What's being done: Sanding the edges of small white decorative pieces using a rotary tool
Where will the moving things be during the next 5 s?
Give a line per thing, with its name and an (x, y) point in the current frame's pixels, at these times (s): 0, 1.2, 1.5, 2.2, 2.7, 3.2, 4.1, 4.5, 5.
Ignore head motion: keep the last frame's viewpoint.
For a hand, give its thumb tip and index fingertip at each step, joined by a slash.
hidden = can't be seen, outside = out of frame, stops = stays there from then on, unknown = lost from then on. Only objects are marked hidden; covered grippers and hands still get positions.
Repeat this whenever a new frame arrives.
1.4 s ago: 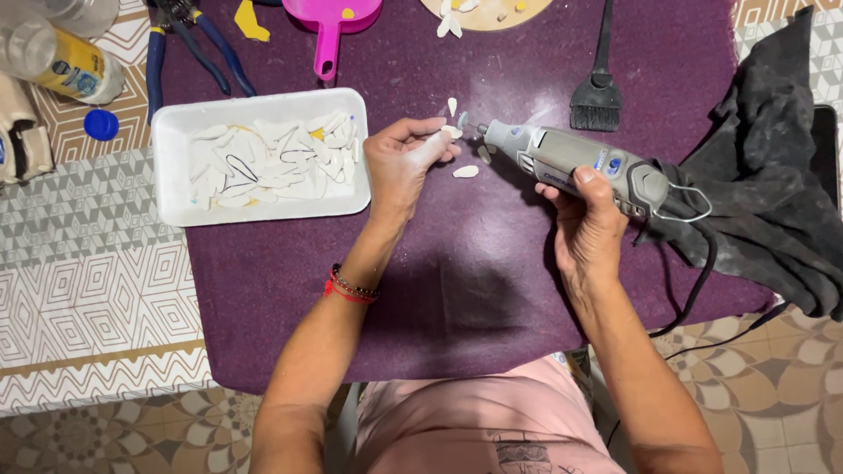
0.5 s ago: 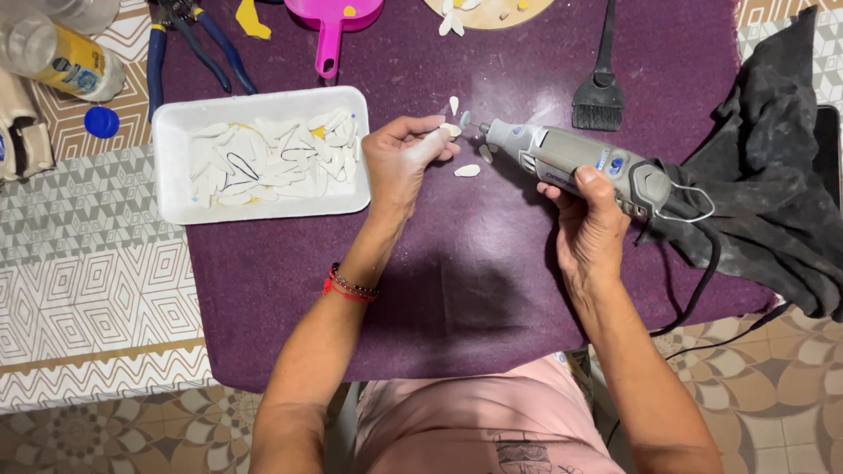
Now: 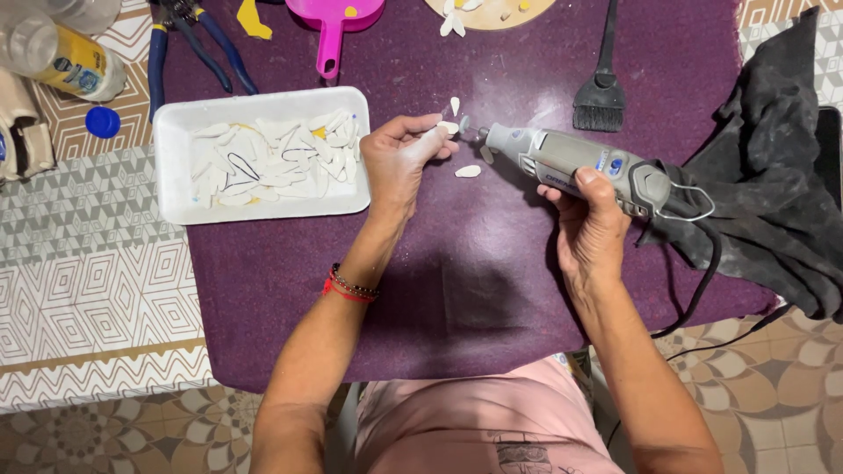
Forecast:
left hand: (447, 132)/(441, 116) (448, 134)/(443, 117) (446, 133)/(441, 116) (449, 136)/(445, 118) (447, 133)/(441, 115) (445, 132)/(440, 115) (456, 140)/(452, 130) stops
right hand: (579, 168)/(578, 172) (579, 168)/(579, 170) (578, 166)/(579, 171) (578, 166)/(579, 169) (578, 165)/(576, 167) (576, 166)/(576, 169) (608, 152)/(602, 155) (578, 159)/(580, 162) (575, 161)/(575, 163)

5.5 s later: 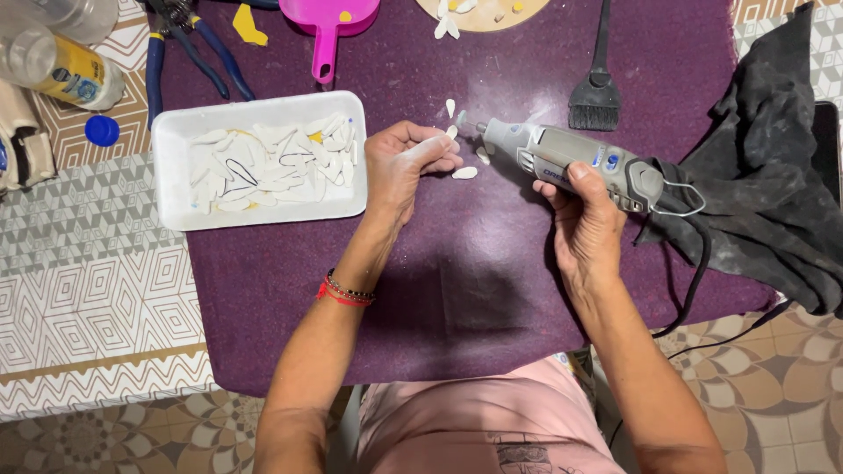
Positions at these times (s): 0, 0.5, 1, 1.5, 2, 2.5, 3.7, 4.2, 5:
right hand: (571, 160)/(571, 162) (570, 163)/(570, 165) (567, 163)/(569, 165) (594, 153)/(586, 155) (577, 164)/(577, 166) stops

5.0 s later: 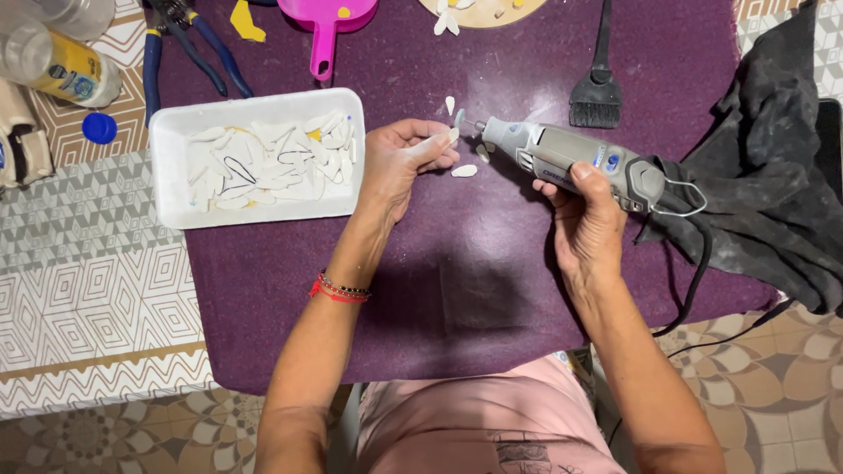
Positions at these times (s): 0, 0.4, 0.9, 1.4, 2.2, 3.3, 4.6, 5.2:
left hand: (450, 138)/(448, 130) (447, 135)/(444, 127) (446, 132)/(442, 125) (439, 128)/(445, 109) (447, 136)/(443, 113) (452, 140)/(430, 125) stops

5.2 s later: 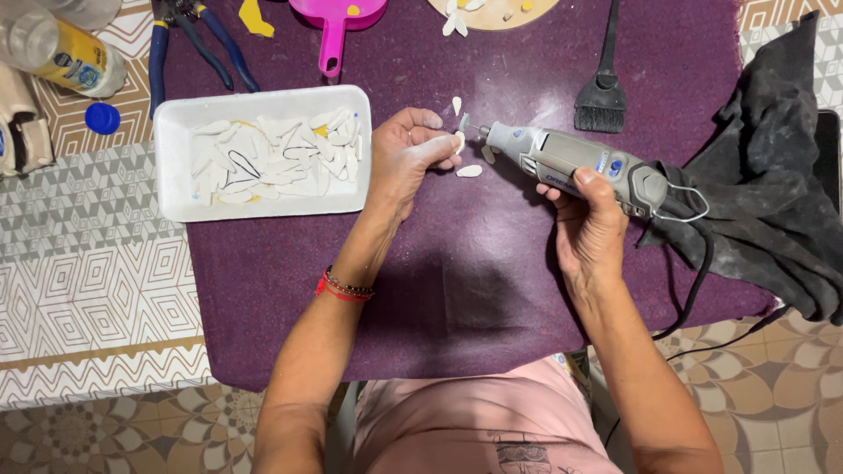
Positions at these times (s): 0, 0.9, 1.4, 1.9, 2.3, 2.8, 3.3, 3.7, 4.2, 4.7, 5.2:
gray rotary tool: (577, 159) (577, 158) (584, 157) (576, 157) (574, 157) (575, 159) (577, 158) (578, 159) (590, 154) (592, 151) (590, 129)
small white petal-shaped piece: (460, 140) (456, 136) (453, 130) (460, 135) (460, 137) (458, 134) (455, 129) (453, 126) (445, 120) stops
left hand: (458, 143)/(439, 125) (454, 139)/(436, 122) (453, 134)/(449, 117) (458, 137)/(453, 122) (459, 141)/(455, 125) (456, 137)/(452, 121) (453, 132)/(447, 118) (452, 128)/(444, 116) (445, 123)/(438, 107) (452, 133)/(433, 93) (446, 123)/(445, 106)
right hand: (577, 173)/(572, 172) (577, 172)/(574, 173) (587, 168)/(583, 166) (575, 170)/(575, 169) (572, 170)/(571, 171) (575, 170)/(573, 169) (577, 169)/(574, 169) (576, 171)/(575, 168) (603, 166)/(596, 160) (600, 159)/(598, 159) (626, 124)/(613, 123)

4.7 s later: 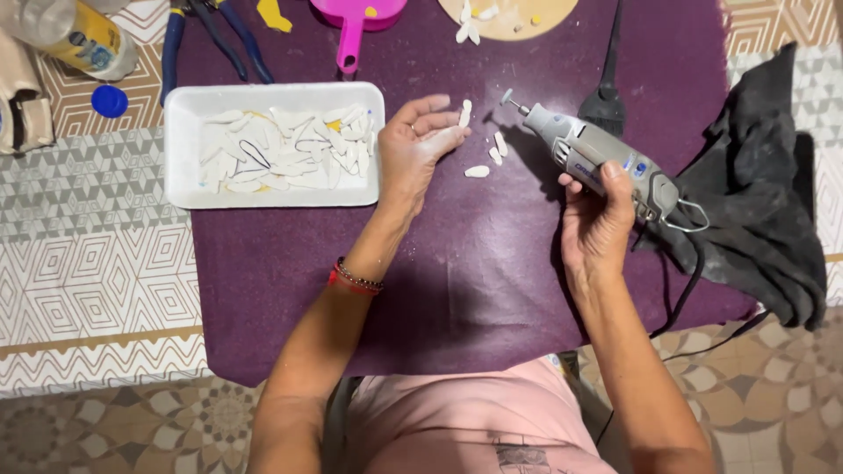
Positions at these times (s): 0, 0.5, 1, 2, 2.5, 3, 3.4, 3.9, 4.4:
gray rotary tool: (598, 155) (597, 135) (599, 137) (598, 145) (588, 148) stops
left hand: (463, 134)/(445, 96) (457, 125)/(456, 108) (460, 134)/(441, 97) (461, 138)/(457, 129) stops
right hand: (606, 163)/(603, 163) (632, 130)/(618, 130) (619, 135)/(611, 133) (617, 147)/(605, 141) (595, 149)/(588, 149) (588, 151)/(583, 152) stops

